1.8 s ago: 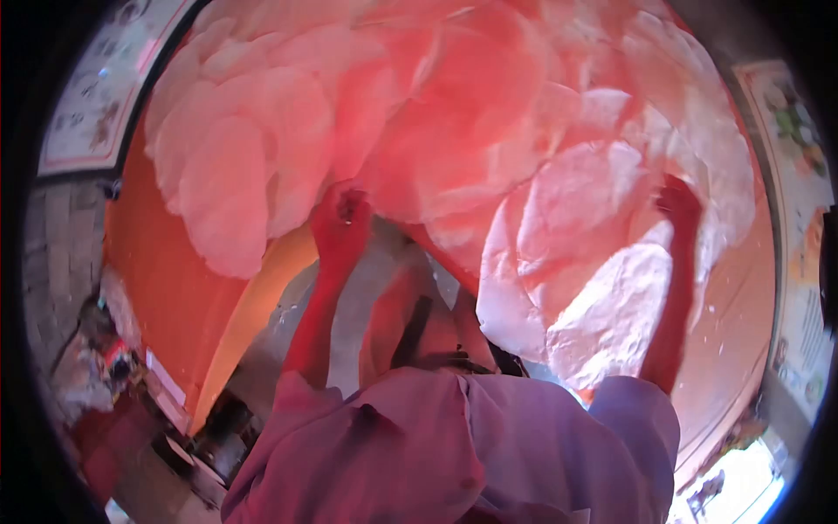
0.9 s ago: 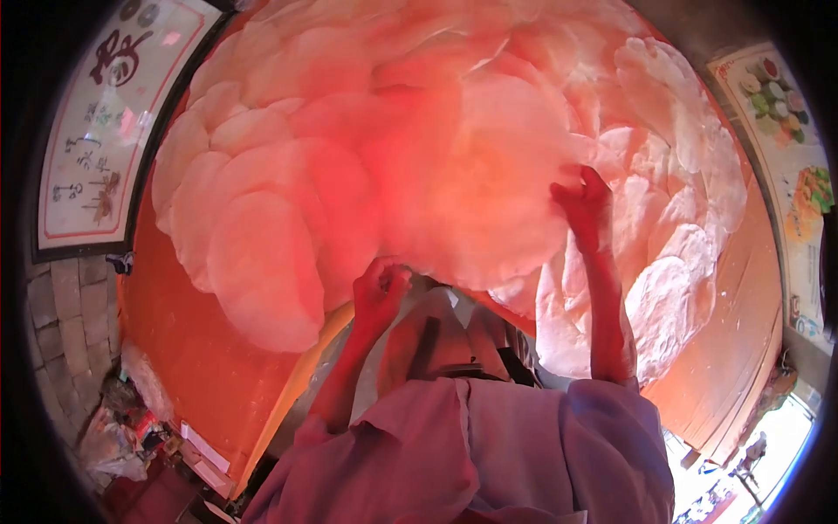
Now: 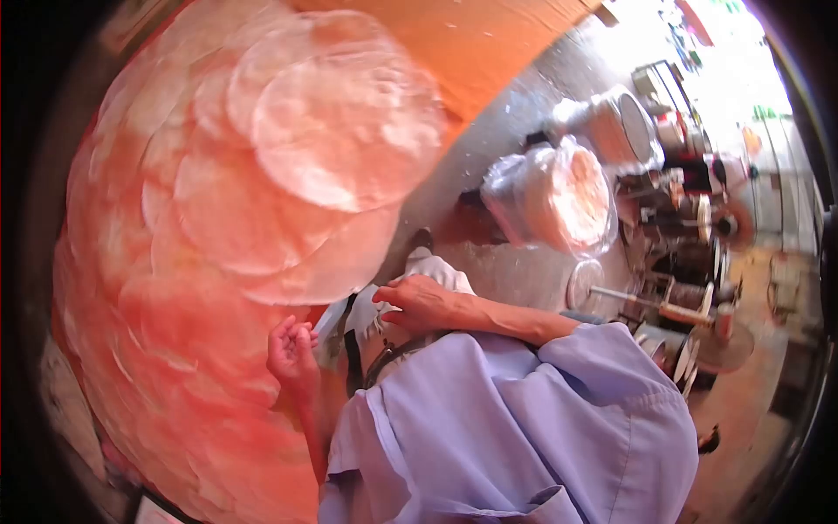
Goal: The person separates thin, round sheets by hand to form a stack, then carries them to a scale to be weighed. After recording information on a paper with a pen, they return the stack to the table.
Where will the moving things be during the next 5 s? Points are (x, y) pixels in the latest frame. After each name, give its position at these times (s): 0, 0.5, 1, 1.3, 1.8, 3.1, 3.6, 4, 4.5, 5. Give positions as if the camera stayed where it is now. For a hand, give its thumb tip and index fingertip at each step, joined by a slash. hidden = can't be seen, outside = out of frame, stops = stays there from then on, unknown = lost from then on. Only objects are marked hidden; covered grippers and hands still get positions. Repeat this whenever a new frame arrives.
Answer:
left hand: (300, 330)/(293, 318) (451, 188)/(444, 162) (508, 84)/(504, 73) (645, 61)/(646, 54) (711, 74)/(717, 73) (661, 52)/(661, 56) (648, 58)/(646, 60) (640, 46)/(638, 45) (650, 51)/(648, 50) (661, 71)/(659, 69)
right hand: (390, 319)/(380, 302) (544, 243)/(543, 235) (561, 217)/(562, 216) (565, 210)/(563, 211) (608, 143)/(609, 143) (627, 102)/(628, 114) (639, 112)/(637, 120) (656, 106)/(654, 111) (659, 108)/(657, 111) (672, 137)/(670, 140)

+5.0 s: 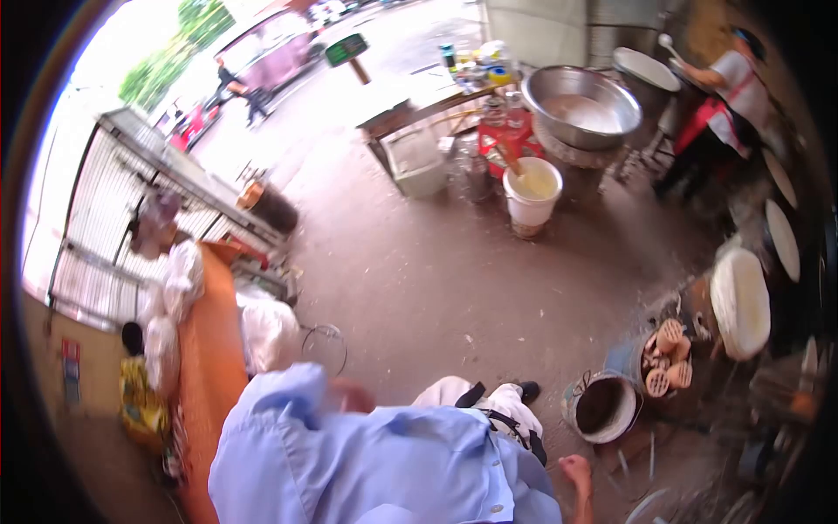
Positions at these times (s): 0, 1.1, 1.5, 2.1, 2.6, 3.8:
left hand: (371, 384)/(367, 387) (626, 297)/(625, 299) (695, 299)/(687, 306) (733, 256)/(728, 283) (745, 244)/(741, 271) (751, 232)/(749, 250)
right hand: (561, 461)/(564, 462) (678, 373)/(676, 373) (717, 348)/(713, 350) (745, 337)/(742, 342) (743, 359)/(735, 343) (755, 328)/(751, 332)

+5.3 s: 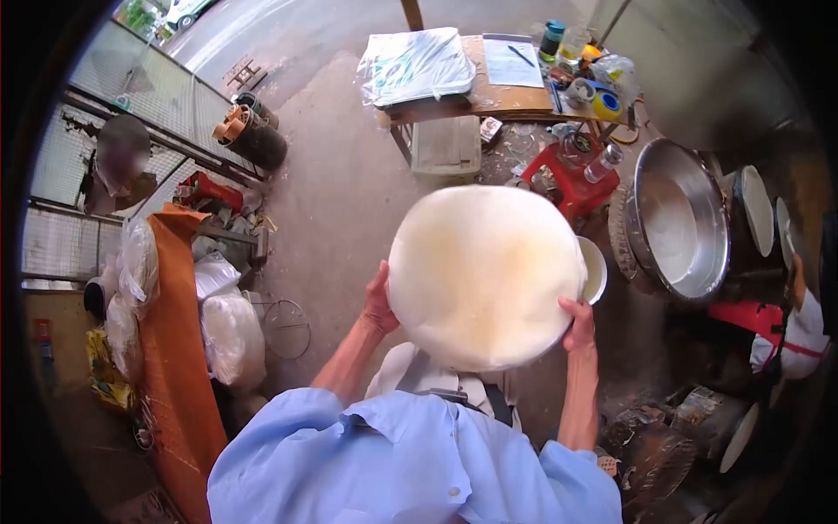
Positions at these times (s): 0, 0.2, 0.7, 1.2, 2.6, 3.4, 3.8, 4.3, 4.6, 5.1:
stack of round white sheets: (486, 276) (457, 200) (417, 63) (419, 80) stops
black pen: (521, 55) (521, 55) (521, 55) (521, 55) (521, 55) (521, 55) (534, 62) (552, 71) stops
left hand: (382, 260)/(422, 258) (348, 192)/(385, 186) (340, 53)/(362, 53) (317, 161)/(330, 165) (335, 153)/(338, 166) (362, 183)/(372, 204) (403, 176)/(397, 198) (396, 194)/(389, 212) (395, 198)/(387, 216) unknown
right hand: (564, 300)/(558, 282) (537, 199)/(528, 188) (466, 28)/(461, 35) (517, 128)/(524, 132) (543, 300)/(541, 308) (542, 96)/(543, 96) (524, 50)/(524, 43) (536, 63)/(539, 65) (534, 68)/(536, 68) (531, 69)/(535, 69)

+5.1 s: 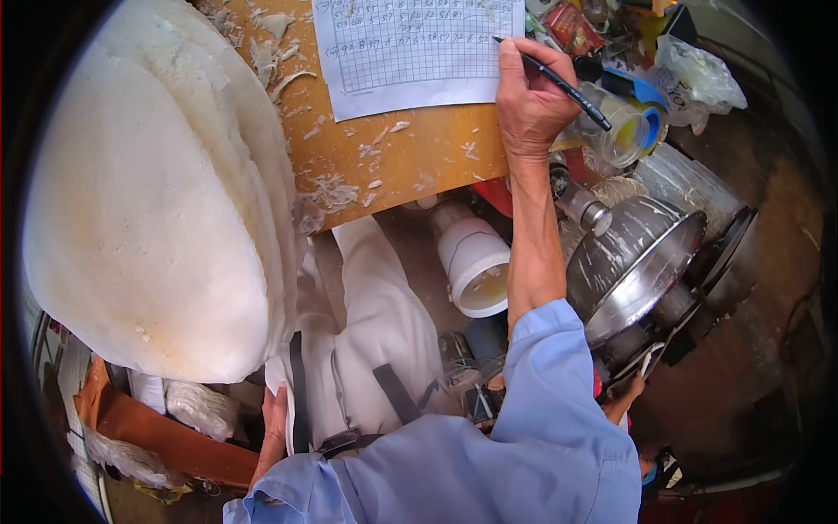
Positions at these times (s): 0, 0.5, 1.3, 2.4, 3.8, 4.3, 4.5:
stack of round white sheets: (160, 194) (160, 194) (160, 194) (160, 194) (127, 352) (228, 462) (241, 474)
black pen: (555, 83) (556, 84) (563, 85) (586, 84) hidden hidden hidden
right hand: (505, 44)/(518, 45) (506, 48)/(520, 48) (510, 48)/(523, 46) (546, 45)/(553, 46) (121, 398)/(103, 316) (210, 507)/(189, 489) (222, 513)/(206, 500)

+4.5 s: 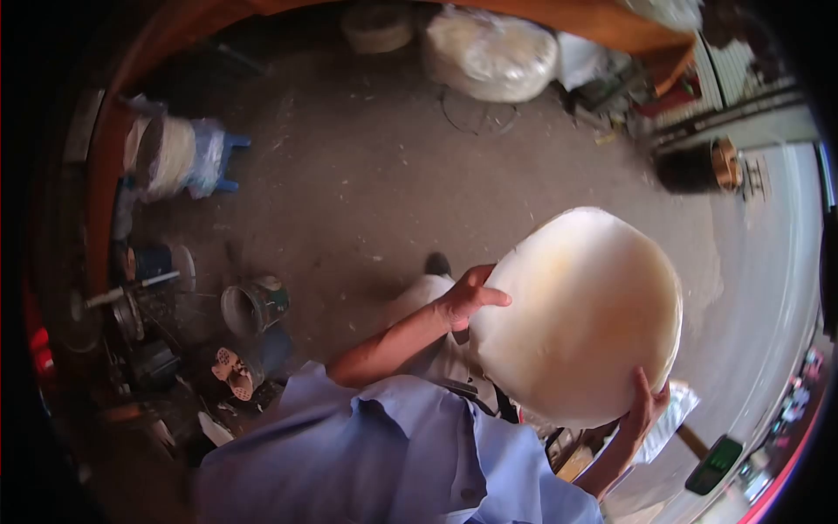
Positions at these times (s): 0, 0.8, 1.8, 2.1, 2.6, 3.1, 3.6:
stack of round white sheets: (576, 317) (274, 12) outside outside outside stops
left hand: (507, 299)/(524, 280) (215, 56)/(226, 49) (177, 4)/(184, 1) outside (174, 6)/(180, 4) stops
right hand: (642, 368)/(650, 359) outside outside outside (175, 0)/outside outside outside

